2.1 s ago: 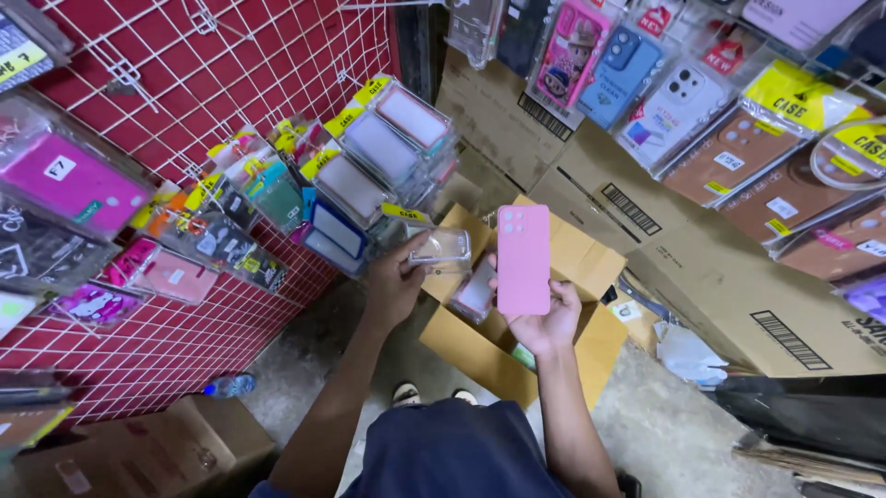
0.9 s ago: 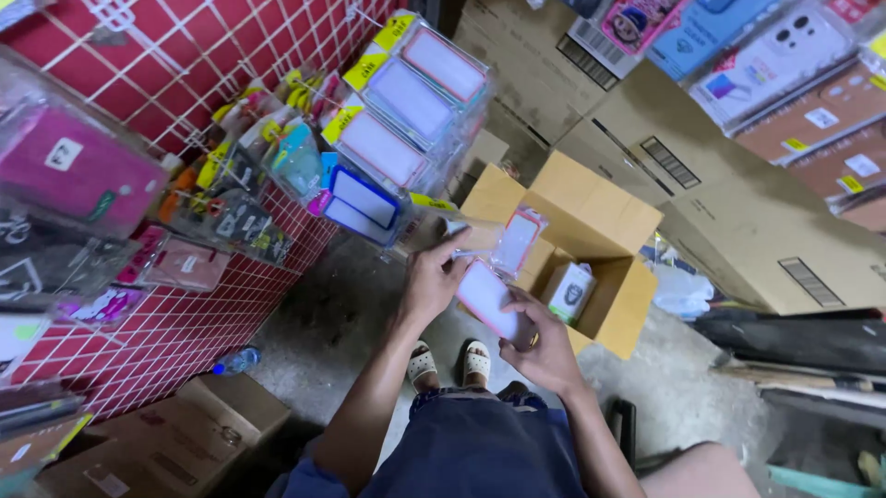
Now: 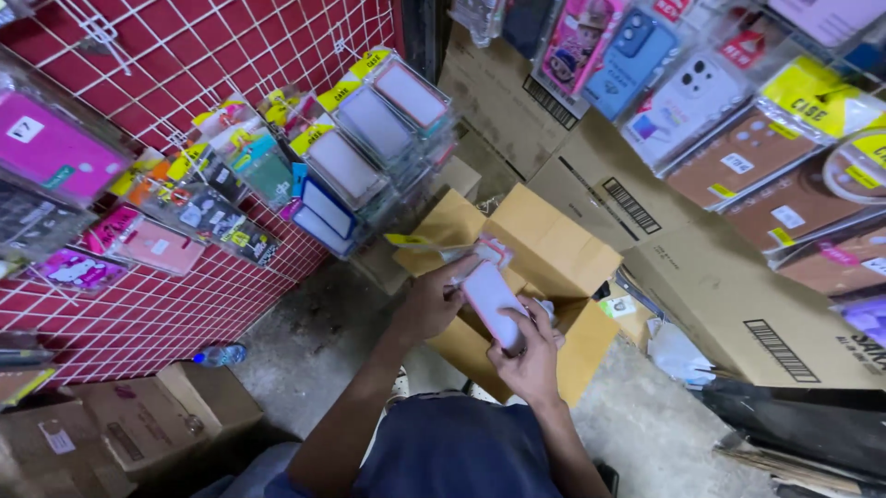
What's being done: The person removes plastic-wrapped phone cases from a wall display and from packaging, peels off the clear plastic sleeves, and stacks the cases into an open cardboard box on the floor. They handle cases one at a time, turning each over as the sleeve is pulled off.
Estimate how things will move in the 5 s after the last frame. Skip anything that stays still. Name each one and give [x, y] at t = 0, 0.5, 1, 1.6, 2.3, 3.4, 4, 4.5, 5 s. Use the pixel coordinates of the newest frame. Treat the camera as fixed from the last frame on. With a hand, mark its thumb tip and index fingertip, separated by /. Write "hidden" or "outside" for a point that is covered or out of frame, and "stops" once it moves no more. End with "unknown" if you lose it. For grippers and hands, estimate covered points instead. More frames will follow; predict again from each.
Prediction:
pink phone case: [496, 304] [531, 307] [516, 283] [503, 249] [542, 265] [492, 270] [471, 242] [475, 251] [469, 259]
clear sleeve with yellow header: [443, 252] [498, 268] [513, 255] [505, 239] [546, 256] [496, 262] [474, 236] [478, 246] [471, 253]
left hand: [466, 290]/[475, 258] [506, 334]/[529, 294] [492, 316]/[498, 254] [480, 287]/[489, 271] [523, 317]/[520, 303] [467, 299]/[471, 292] [453, 289]/[456, 255] [456, 306]/[460, 280] [454, 299]/[456, 290]
right hand: [496, 345]/[502, 311] [528, 343]/[543, 314] [533, 341]/[530, 312] [511, 316]/[518, 295] [532, 315]/[545, 327] [489, 321]/[489, 305] [467, 281]/[469, 273] [466, 280]/[470, 272] [465, 303]/[466, 280]

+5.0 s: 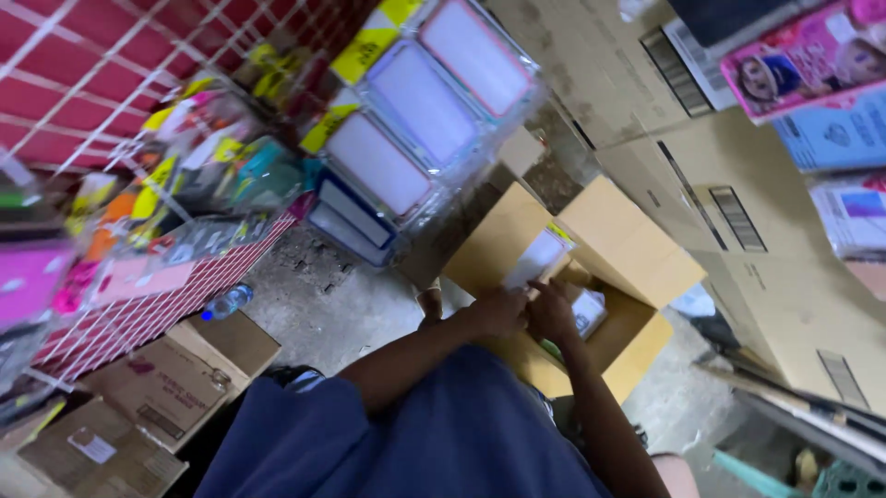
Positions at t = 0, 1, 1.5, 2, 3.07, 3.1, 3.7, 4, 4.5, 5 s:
blue phone case: [354, 209] [366, 205] [369, 206] [406, 250] [716, 326] [719, 331] [685, 400] [657, 430] [557, 434] [565, 419]
clear sleeve with blue header: [347, 203] [359, 195] [369, 195] [421, 217] [629, 326] [624, 327] [504, 302] [489, 297] [522, 337] [493, 340]
left hand: [526, 321]/[524, 302] [391, 249]/[382, 230] [381, 257]/[382, 233] [409, 282]/[411, 270] [615, 435]/[641, 401] [610, 438]/[634, 404] [550, 436]/[540, 388] [523, 425]/[518, 379] [534, 481]/[552, 462] [515, 483]/[544, 448]
right hand: [527, 308]/[530, 281] [401, 267]/[401, 233] [390, 259]/[397, 248] [456, 297]/[448, 285] [688, 437]/[728, 395] [699, 438]/[731, 396] outside/[688, 455] outside/[657, 484] outside outside/[597, 486]

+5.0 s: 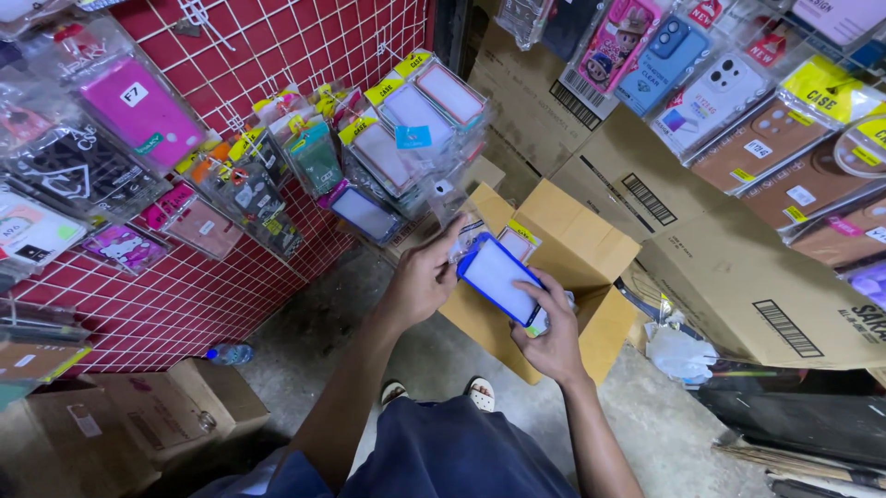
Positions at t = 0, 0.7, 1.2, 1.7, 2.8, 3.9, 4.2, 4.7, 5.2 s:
blue phone case: [501, 279] [499, 277] [487, 267] [496, 260] [524, 267] [562, 273] [536, 270] [529, 267] [527, 272]
clear sleeve with blue header: [436, 190] [419, 208] [456, 228] [492, 247] [524, 261] [565, 265] [540, 263] [532, 262] [531, 268]
left hand: [452, 269]/[463, 216] [471, 282]/[478, 230] [487, 304]/[485, 229] [509, 334]/[522, 265] [524, 320]/[534, 282] [559, 316]/[572, 278] [519, 300]/[536, 273] [510, 290]/[519, 270] [513, 305]/[518, 294]
right hand: [517, 327]/[516, 285] [514, 325]/[518, 291] [513, 326]/[521, 291] [517, 323]/[524, 290] [550, 330]/[557, 322] [565, 293]/[583, 296] [537, 286]/[546, 282] [531, 280]/[535, 276] [528, 285]/[533, 280]

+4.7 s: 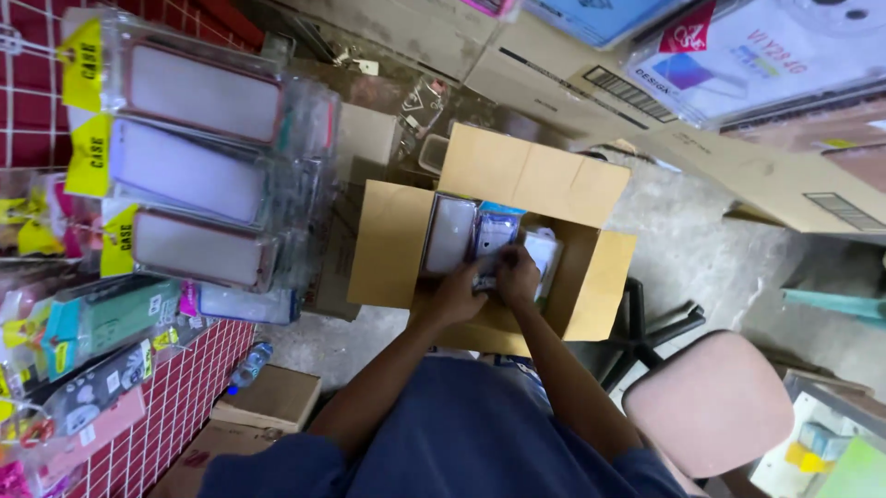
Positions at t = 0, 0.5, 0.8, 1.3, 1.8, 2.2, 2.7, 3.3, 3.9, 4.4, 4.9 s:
pink phone case: [199, 249] [199, 249] [199, 249] [199, 249] [199, 249] [199, 249] [199, 249] [199, 249] [205, 279] [341, 254] [459, 276]
clear sleeve with yellow header: [188, 246] [188, 246] [188, 246] [188, 246] [188, 246] [188, 246] [188, 246] [171, 260] [181, 293] [287, 307] [409, 319]
left hand: [486, 297]/[484, 259] [496, 302]/[495, 279] [497, 310]/[491, 309] [504, 308]/[496, 305] [495, 323]/[479, 318] [466, 333]/[459, 320] [443, 329]/[441, 314] [239, 300]/[239, 289] [213, 323]/[216, 318] [287, 345]/[269, 316] [414, 389]/[419, 351]
right hand: [502, 260]/[504, 251] [501, 259]/[504, 249] [489, 266]/[505, 245] [480, 273]/[490, 258] [478, 277]/[478, 265] [490, 311]/[486, 296] [456, 292]/[446, 282] [205, 325]/[176, 297] [205, 353]/[192, 320] [301, 331]/[317, 307] [442, 360]/[461, 325]

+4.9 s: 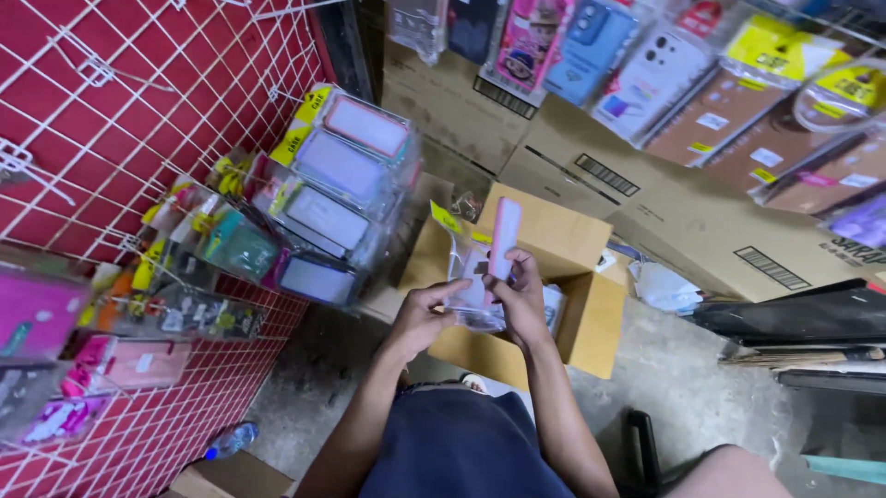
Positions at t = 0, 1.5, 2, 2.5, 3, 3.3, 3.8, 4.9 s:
pink phone case: [503, 246] [468, 326] [464, 329] [461, 315] [457, 310] [476, 303] [502, 264] [512, 294]
clear sleeve with yellow header: [464, 263] [411, 248] [415, 258] [434, 267] [443, 280] [473, 293] [505, 253] [516, 284]
left hand: [456, 318]/[468, 282] [408, 307]/[420, 252] [415, 322]/[424, 265] [439, 352]/[456, 296] [439, 361]/[450, 288] [454, 378]/[479, 320] [495, 297]/[509, 283] [499, 310]/[506, 287]
right hand: [487, 279]/[505, 256] [487, 375]/[472, 331] [470, 372]/[466, 333] [447, 358]/[462, 324] [457, 361]/[463, 327] [472, 355]/[482, 314] [521, 325]/[526, 311] [523, 328]/[520, 306]

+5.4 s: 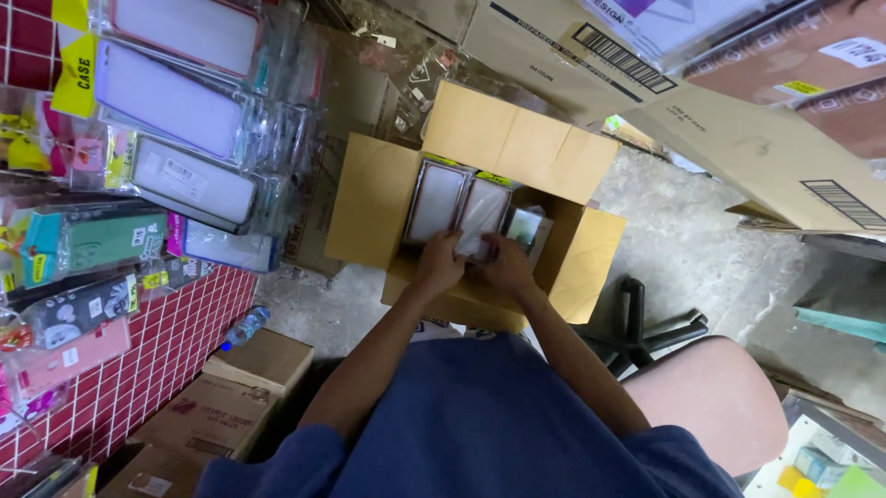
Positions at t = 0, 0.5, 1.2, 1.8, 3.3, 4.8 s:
left hand: [461, 255]/[460, 231] [470, 260]/[463, 236] [473, 265]/[471, 235] [442, 266]/[440, 235] stops
right hand: [471, 264]/[484, 237] [477, 258]/[488, 235] [482, 260]/[488, 240] [484, 250]/[487, 236] [472, 258]/[464, 248] [456, 237]/[472, 211]

